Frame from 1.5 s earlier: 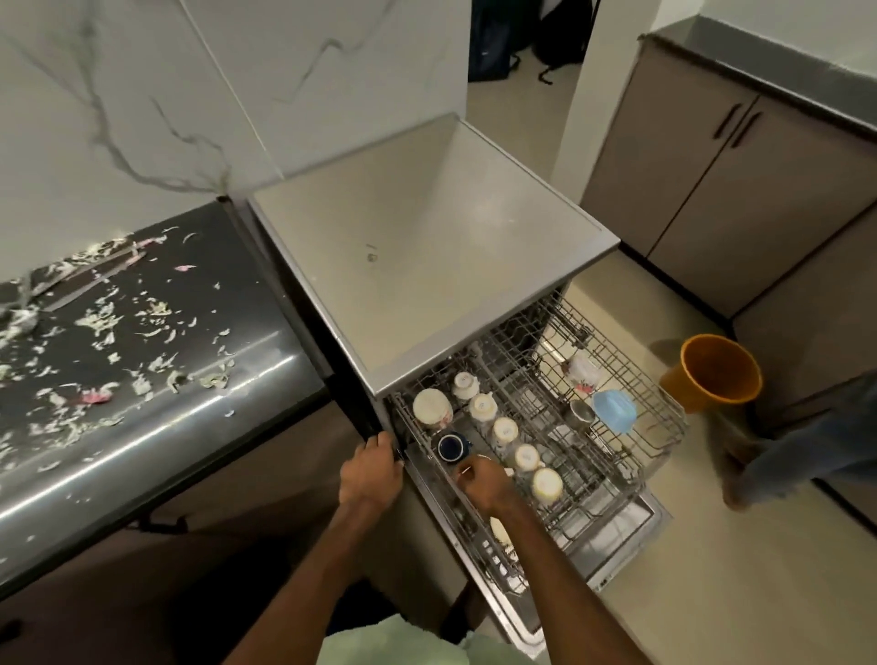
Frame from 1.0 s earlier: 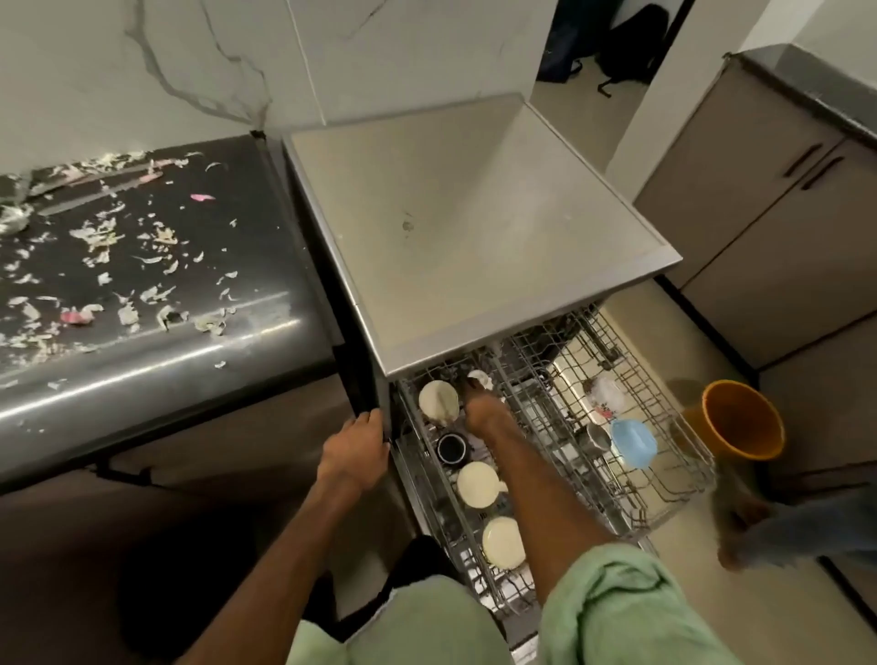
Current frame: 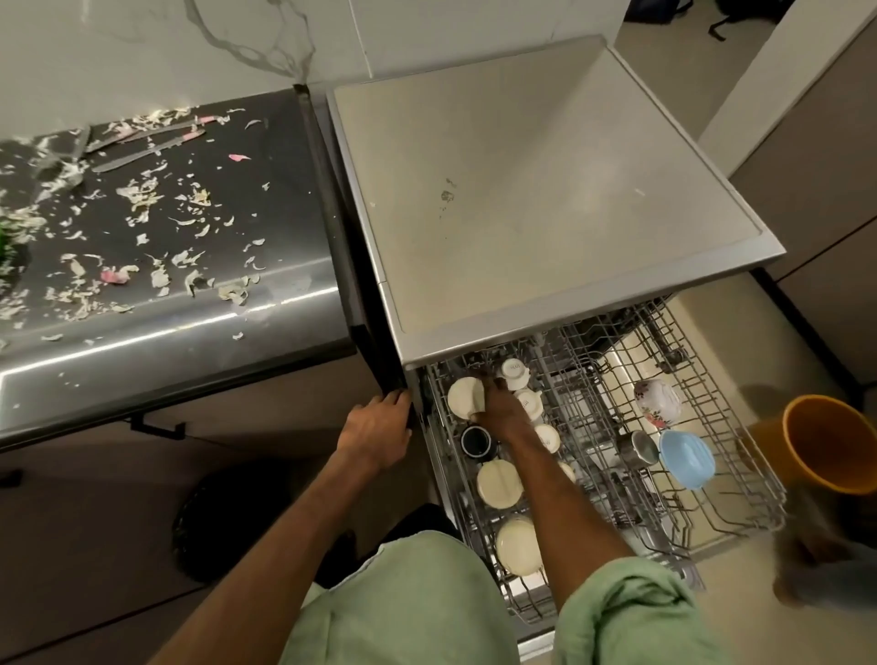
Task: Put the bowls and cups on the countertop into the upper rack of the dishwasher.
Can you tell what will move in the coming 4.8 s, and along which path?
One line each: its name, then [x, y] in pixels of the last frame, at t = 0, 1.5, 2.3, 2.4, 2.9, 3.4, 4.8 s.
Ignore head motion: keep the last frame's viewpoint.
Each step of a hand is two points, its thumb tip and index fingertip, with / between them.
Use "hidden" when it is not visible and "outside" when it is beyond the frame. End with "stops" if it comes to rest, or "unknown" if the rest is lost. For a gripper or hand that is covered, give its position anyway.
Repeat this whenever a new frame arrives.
small white teacup: hidden outside outside outside outside outside [583, 430]
left hand: [410, 428]/[408, 386] outside outside outside outside [56, 459]/[84, 429] [544, 382]/[555, 316]
right hand: [475, 416]/[486, 370] outside outside outside outside outside/[63, 408] [566, 446]/[579, 408]

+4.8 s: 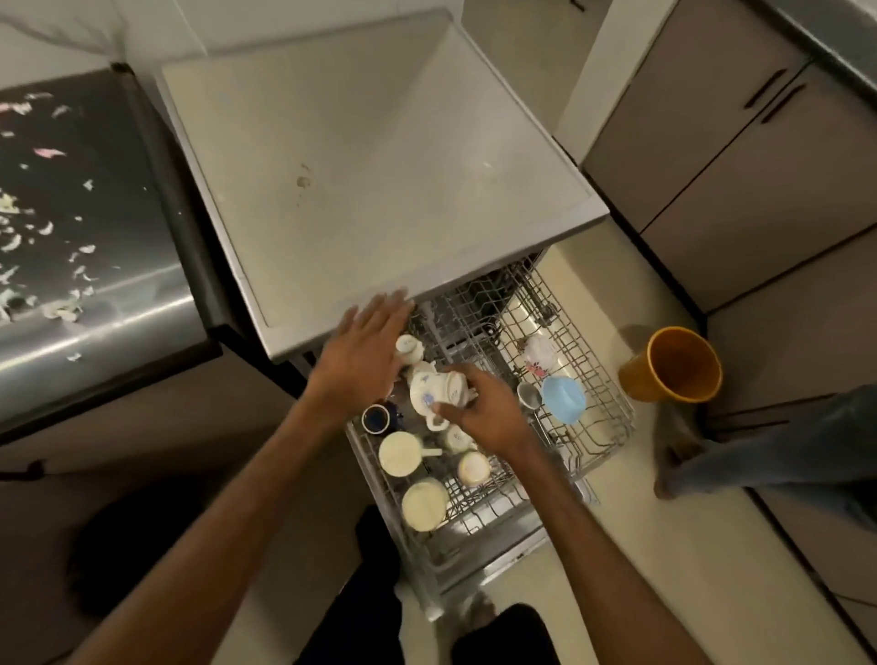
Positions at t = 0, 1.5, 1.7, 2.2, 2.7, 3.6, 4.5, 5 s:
small white teacup: [438, 392] [392, 318] [390, 318] [391, 321] [392, 322] stops
left hand: [407, 355]/[407, 293] [350, 353]/[374, 286] [351, 352]/[374, 286] [351, 351]/[375, 285] [352, 352]/[374, 286] [351, 351]/[372, 285] [351, 352]/[373, 287] [362, 388]/[377, 320]
right hand: [435, 409]/[447, 372] [377, 325]/[396, 311] [376, 324]/[394, 310] [378, 330]/[394, 304] [386, 334]/[387, 308] [383, 311]/[399, 301] [387, 320]/[400, 306] [438, 366]/[434, 343]

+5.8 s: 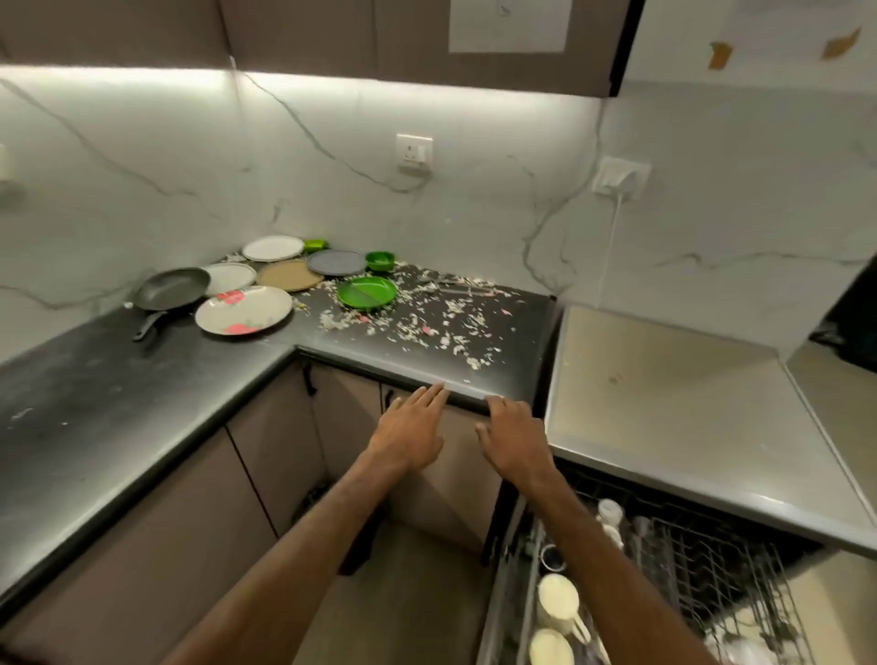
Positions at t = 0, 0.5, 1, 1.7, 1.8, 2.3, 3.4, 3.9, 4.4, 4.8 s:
round green bowl: [380, 261] [380, 261] [380, 261] [380, 261] [380, 261] [379, 256] [420, 324] [483, 405] [615, 541] [709, 572]
left hand: [443, 430]/[446, 379] [307, 375]/[309, 358] [315, 335]/[314, 332] [319, 282]/[322, 275] [319, 278]/[322, 272] [332, 273]/[330, 272] [407, 311]/[415, 311] [475, 393]/[488, 402] [624, 532]/[631, 545] [734, 524]/[746, 500]
right hand: [476, 420]/[487, 397] [349, 370]/[361, 351] [353, 335]/[362, 325] [360, 283]/[367, 279] [359, 277]/[366, 273] [374, 259]/[377, 251] [411, 330]/[410, 320] [491, 420]/[507, 420] [577, 527]/[657, 541] [672, 549]/[747, 587]

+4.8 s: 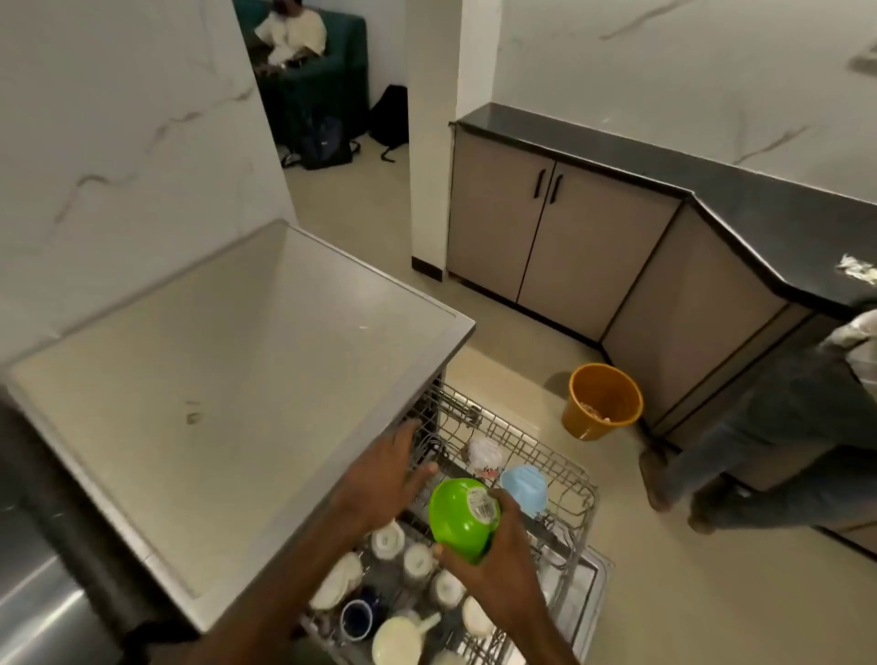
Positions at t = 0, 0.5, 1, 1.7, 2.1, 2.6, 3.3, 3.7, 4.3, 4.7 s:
round green bowl: [463, 517] [435, 451] [433, 425] [439, 430] stops
left hand: [436, 460]/[415, 416] [397, 428]/[409, 367] [399, 427]/[411, 367] [402, 425]/[408, 369] [333, 507]/[312, 442] outside unknown
right hand: [435, 551]/[485, 488] [420, 466]/[447, 434] [424, 441]/[446, 416] [444, 468]/[451, 441] [407, 499]/[399, 478] outside unknown

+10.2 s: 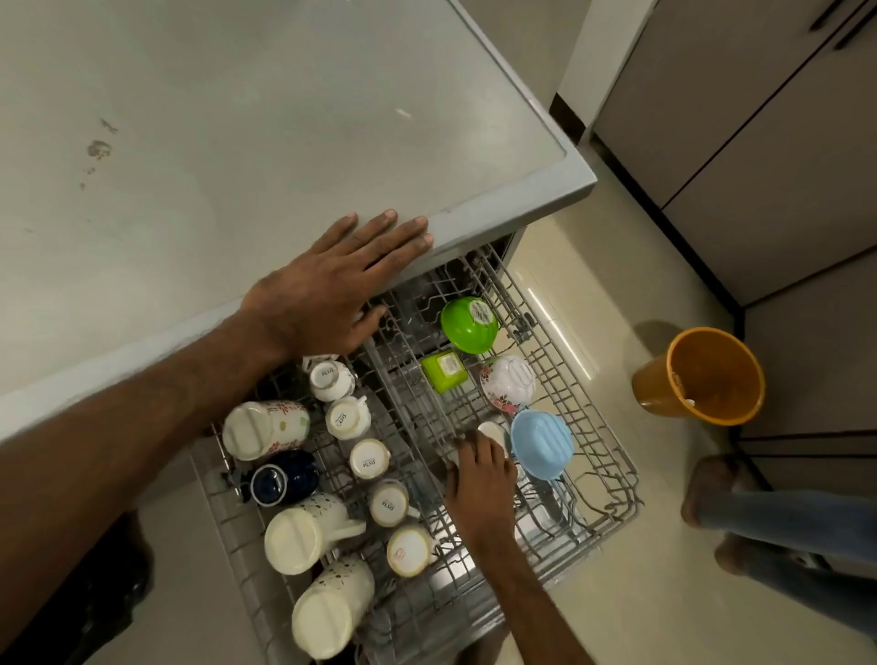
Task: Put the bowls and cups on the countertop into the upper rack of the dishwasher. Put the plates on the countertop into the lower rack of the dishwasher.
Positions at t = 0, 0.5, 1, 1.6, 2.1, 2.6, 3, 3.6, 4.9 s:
upper wire dishwasher rack: [425, 439] [425, 439] [425, 439] [414, 435] [404, 411] [370, 345] [363, 337] [349, 298] [343, 281]
left hand: [381, 309]/[423, 232] [386, 348]/[397, 265] outside/[413, 663] outside/[416, 651] [403, 626]/[408, 620] [354, 522]/[357, 508] [334, 499]/[332, 490] [304, 433]/[312, 424] [304, 408]/[278, 354]
right hand: [448, 469]/[454, 446] [496, 600]/[501, 568] [538, 608]/[523, 597] [543, 591]/[531, 584] [513, 549]/[506, 543] [458, 453]/[452, 453] [449, 434]/[443, 438] [418, 363]/[411, 364] [422, 347]/[417, 294]

